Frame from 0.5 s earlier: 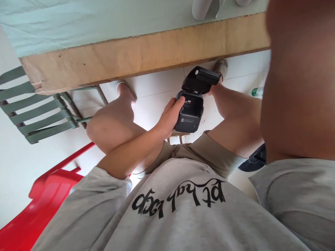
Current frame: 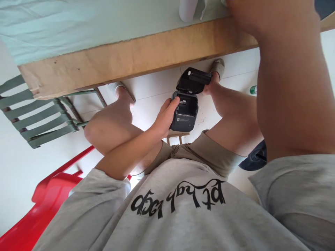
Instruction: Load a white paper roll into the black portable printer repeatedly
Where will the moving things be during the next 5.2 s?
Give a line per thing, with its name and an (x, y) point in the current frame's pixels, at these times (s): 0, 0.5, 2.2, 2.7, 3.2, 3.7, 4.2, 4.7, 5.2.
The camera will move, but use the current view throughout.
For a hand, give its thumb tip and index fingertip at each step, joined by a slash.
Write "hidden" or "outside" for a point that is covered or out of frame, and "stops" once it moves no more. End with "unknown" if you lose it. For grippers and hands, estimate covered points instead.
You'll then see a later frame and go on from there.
black portable printer: (186, 109) (186, 109) (192, 110) (187, 109) (193, 105) (193, 107) (195, 105) (186, 108) (188, 109)
white paper roll: (239, 49) (247, 91) (195, 121) stops
left hand: (181, 92)/(181, 101) (180, 93)/(181, 102) (194, 121)/(185, 99) (189, 105)/(183, 100) (195, 98)/(191, 96) (194, 101)/(191, 98) (178, 92)/(189, 94) (173, 94)/(184, 97) (176, 95)/(182, 100)

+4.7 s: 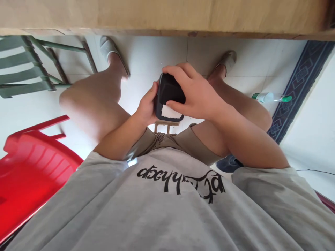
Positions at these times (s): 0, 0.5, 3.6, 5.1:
white paper roll: hidden hidden (206, 67) (174, 103)
left hand: (157, 78)/(171, 85) (159, 80)/(168, 88) (154, 84)/(160, 92) (172, 107)/(170, 90)
right hand: (171, 103)/(160, 74) (172, 109)/(161, 73) (195, 97)/(221, 22) (195, 89)/(200, 79)

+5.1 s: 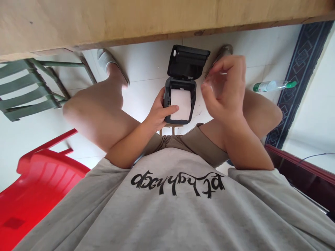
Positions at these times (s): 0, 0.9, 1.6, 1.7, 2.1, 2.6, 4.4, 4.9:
black portable printer: (181, 96) (173, 99) (175, 99) (176, 99) (176, 101) (181, 96) (174, 97) (175, 97)
white paper roll: (181, 102) (176, 113) (176, 113) (176, 113) (176, 113) (181, 96) hidden hidden
left hand: (179, 107)/(173, 90) (169, 95)/(169, 89) (156, 85)/(169, 91) (157, 85)/(169, 91) (156, 85)/(169, 91) (166, 81)/(175, 89) (160, 85)/(167, 92) (160, 85)/(167, 94)
right hand: (203, 86)/(206, 75) (174, 101)/(177, 75) (178, 98)/(179, 72) (176, 102)/(175, 75) (176, 107)/(173, 79) (188, 91)/(185, 87) unknown

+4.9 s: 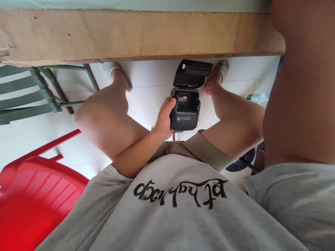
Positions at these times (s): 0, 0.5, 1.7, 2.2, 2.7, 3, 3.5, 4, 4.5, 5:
black portable printer: (186, 105) (186, 105) (191, 109) (194, 107) (195, 108) (194, 107) (192, 106) (190, 108) stops
white paper roll: hidden (267, 70) (192, 105) (195, 111) (196, 113) (194, 112) (193, 118) (189, 120) stops
left hand: (175, 94)/(178, 102) (176, 94)/(179, 101) (189, 102)/(184, 101) (196, 112)/(186, 101) (198, 114)/(189, 101) (194, 116)/(186, 100) (192, 114)/(185, 99) (188, 104)/(185, 100) (181, 95)/(186, 98) (174, 92)/(182, 97)

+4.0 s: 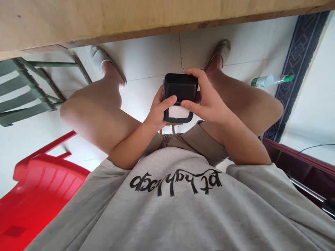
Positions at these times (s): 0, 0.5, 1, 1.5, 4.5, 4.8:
black portable printer: (180, 98) (179, 97) (180, 96) (182, 97) (172, 98) (176, 97)
white paper roll: hidden hidden hidden hidden (201, 53) (179, 88)
left hand: (175, 93)/(175, 88) (167, 83)/(176, 86) (161, 80)/(173, 85) (171, 84)/(177, 89) (165, 88)/(164, 93) (175, 95)/(168, 91)
right hand: (178, 106)/(181, 74) (180, 100)/(181, 73) (180, 104)/(179, 74) (199, 79)/(202, 70) (191, 85)/(179, 37) (182, 93)/(176, 84)

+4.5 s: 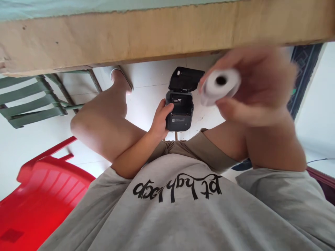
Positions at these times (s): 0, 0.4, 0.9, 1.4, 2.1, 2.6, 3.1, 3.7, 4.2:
black portable printer: (181, 108) (184, 107) (183, 103) (188, 105) (180, 107) (182, 107) stops
white paper roll: (221, 85) (188, 100) (183, 105) (189, 111) (184, 120) (184, 120) (184, 120) (184, 120) (186, 104)
left hand: (175, 100)/(173, 103) (184, 106)/(177, 101) (182, 102)/(177, 99) (189, 115)/(177, 93) (177, 102)/(177, 98) (162, 92)/(178, 94) (163, 91)/(178, 97) (168, 92)/(180, 95) (170, 93)/(178, 101)
right hand: (205, 104)/(198, 65) (189, 104)/(184, 95) (184, 115)/(185, 114) (211, 81)/(202, 68) (179, 111)/(178, 86) (182, 110)/(183, 86) (183, 109)/(184, 86) (184, 112)/(179, 89) (189, 94)/(187, 101)

